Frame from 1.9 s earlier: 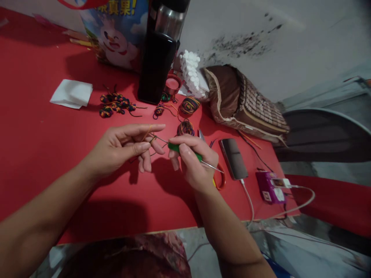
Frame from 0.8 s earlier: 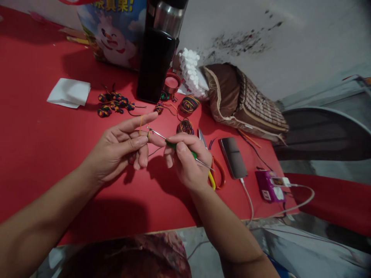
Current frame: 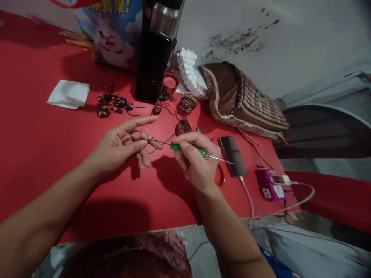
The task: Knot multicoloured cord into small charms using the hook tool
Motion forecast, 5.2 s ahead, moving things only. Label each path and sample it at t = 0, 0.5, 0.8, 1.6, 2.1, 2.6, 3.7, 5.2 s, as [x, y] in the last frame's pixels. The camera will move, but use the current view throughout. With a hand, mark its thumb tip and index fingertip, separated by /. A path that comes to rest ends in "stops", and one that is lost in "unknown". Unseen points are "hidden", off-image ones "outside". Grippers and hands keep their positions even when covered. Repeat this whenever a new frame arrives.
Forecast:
green-handled crochet hook: [188, 150] [181, 147] [188, 152] [166, 160] [166, 161] [158, 162] [183, 147] [176, 153]
multicoloured working cord: [148, 138] [143, 136] [143, 134] [152, 137] [149, 142] [145, 138] [141, 133] [147, 135]
left hand: [152, 142]/[156, 118] [147, 141]/[153, 121] [148, 140]/[153, 120] [157, 149]/[160, 125] [154, 140]/[153, 130] [149, 136]/[151, 124] [142, 136]/[151, 125] [149, 141]/[155, 125]
right hand: [179, 139]/[173, 142] [171, 142]/[164, 137] [193, 132]/[178, 149] [150, 142]/[151, 147] [152, 142]/[152, 145] [143, 152]/[143, 155] [175, 145]/[170, 140] [168, 150]/[159, 143]

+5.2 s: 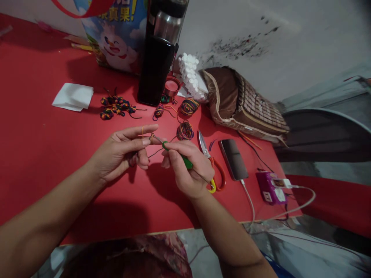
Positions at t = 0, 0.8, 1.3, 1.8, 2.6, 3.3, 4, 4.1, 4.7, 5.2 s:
green-handled crochet hook: [179, 156] [179, 154] [176, 153] [173, 151] [172, 148] [180, 147] [186, 151] [186, 151] [186, 152] [177, 142]
multicoloured working cord: [150, 137] [155, 137] [153, 137] [152, 136] [148, 134] [144, 135] [145, 143] [145, 144] [146, 146] [151, 137]
left hand: [152, 144]/[158, 128] [153, 144]/[153, 130] [150, 144]/[149, 128] [151, 142]/[148, 125] [148, 139]/[147, 124] [142, 140]/[152, 125] [143, 144]/[155, 133] [144, 147]/[157, 135] [145, 148]/[158, 137] [150, 140]/[157, 123]
right hand: [171, 153]/[162, 146] [171, 151]/[162, 144] [169, 151]/[159, 142] [167, 148]/[159, 141] [168, 146]/[162, 134] [178, 146]/[170, 137] [181, 151]/[171, 144] [181, 152]/[172, 145] [182, 152]/[172, 146] [181, 134]/[171, 132]

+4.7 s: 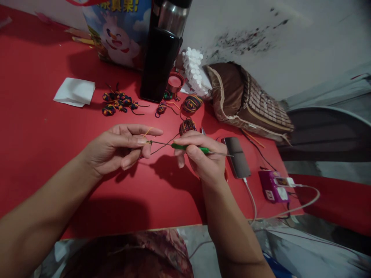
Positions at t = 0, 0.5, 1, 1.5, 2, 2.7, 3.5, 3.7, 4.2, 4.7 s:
green-handled crochet hook: [191, 148] [181, 138] [176, 138] [182, 141] [183, 138] [183, 145] [190, 144] [189, 148] [180, 152] [179, 150]
multicoloured working cord: [149, 142] [155, 133] [158, 136] [158, 139] [157, 136] [148, 125] [148, 128] [151, 131] [149, 129] [147, 130]
left hand: [148, 145]/[162, 134] [154, 137]/[161, 118] [158, 139]/[165, 121] [158, 140]/[166, 123] [157, 138]/[165, 122] [152, 127]/[155, 106] [153, 127]/[153, 101] [154, 129]/[155, 103] [153, 130]/[153, 106] [149, 133]/[153, 115]
right hand: [186, 148]/[176, 142] [186, 130]/[175, 129] [182, 131]/[171, 131] [187, 136]/[177, 138] [187, 131]/[174, 132] [181, 140]/[173, 134] [193, 135]/[183, 138] [190, 137]/[181, 141] [174, 151]/[164, 144] [168, 150]/[163, 137]

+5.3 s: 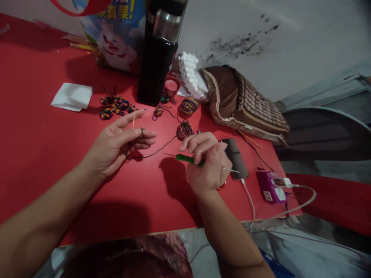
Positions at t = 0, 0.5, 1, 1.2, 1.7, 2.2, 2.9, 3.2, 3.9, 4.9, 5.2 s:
green-handled crochet hook: [190, 160] [167, 157] [164, 158] [165, 158] [170, 162] [182, 163] [190, 150] [191, 151] [179, 153] [179, 158] [181, 155]
multicoloured working cord: [141, 131] [149, 138] [147, 141] [148, 142] [149, 140] [145, 134] [150, 136] [148, 134] [153, 144] [150, 136] [150, 135]
left hand: [144, 131]/[144, 112] [155, 138]/[147, 113] [154, 138]/[149, 115] [158, 140]/[154, 119] [152, 134]/[153, 117] [149, 136]/[151, 120] [154, 147]/[160, 126] [151, 143]/[157, 123] [157, 155]/[165, 136] [154, 144]/[159, 120] [152, 144]/[157, 116]
right hand: [217, 146]/[192, 166] [142, 147]/[152, 155] [139, 155]/[147, 158] [137, 156]/[148, 162] [142, 166]/[153, 168] [178, 131]/[156, 154] [204, 141]/[191, 145] [206, 145]/[190, 144] [182, 153]/[189, 150] [173, 158]/[161, 151] [175, 156]/[165, 140]

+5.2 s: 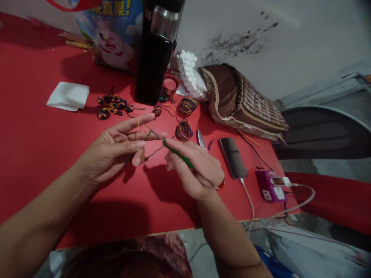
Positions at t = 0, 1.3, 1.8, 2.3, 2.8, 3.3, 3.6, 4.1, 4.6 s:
green-handled crochet hook: [179, 155] [188, 151] [180, 150] [171, 152] [180, 146] [191, 151] [193, 151] [179, 149] [176, 141]
multicoloured working cord: [147, 135] [150, 142] [152, 138] [147, 132] [145, 131] [144, 139] [143, 142] [151, 150] [153, 143]
left hand: [150, 144]/[155, 116] [155, 150]/[161, 127] [155, 145]/[157, 123] [148, 142]/[145, 119] [143, 143]/[148, 121] [144, 148]/[156, 130] [140, 153]/[155, 133] [156, 155]/[164, 138] [156, 148]/[161, 130]
right hand: [173, 156]/[162, 140] [185, 150]/[178, 142] [174, 150]/[169, 138] [167, 154]/[162, 136] [179, 148]/[173, 134] [189, 151]/[182, 142] [193, 152]/[184, 145] [183, 146]/[174, 146] [180, 138]/[170, 135]

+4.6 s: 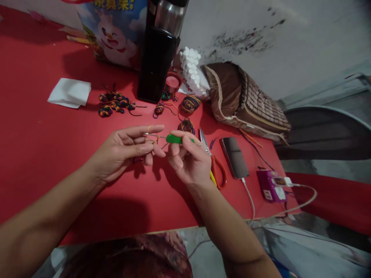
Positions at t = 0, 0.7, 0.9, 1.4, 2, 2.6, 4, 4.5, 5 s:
green-handled crochet hook: [180, 140] [175, 144] [176, 144] [185, 150] [191, 152] [182, 156] [173, 158] [190, 156] [184, 151]
multicoloured working cord: [156, 141] [159, 146] [158, 149] [158, 160] [159, 155] [153, 141] [156, 142] [154, 150] [154, 152]
left hand: [160, 146]/[164, 128] [160, 149]/[165, 129] [159, 151]/[168, 134] [158, 162]/[173, 148] [162, 158]/[168, 142] [158, 147]/[161, 125] [158, 144]/[159, 123] [154, 151]/[165, 139] [155, 154]/[167, 138]
right hand: [183, 136]/[174, 133] [179, 139]/[171, 140] [179, 139]/[173, 140] [186, 142]/[181, 146] [190, 146]/[184, 148] [178, 154]/[168, 149] [165, 155]/[155, 149] [190, 151]/[181, 152] [185, 145]/[180, 148]

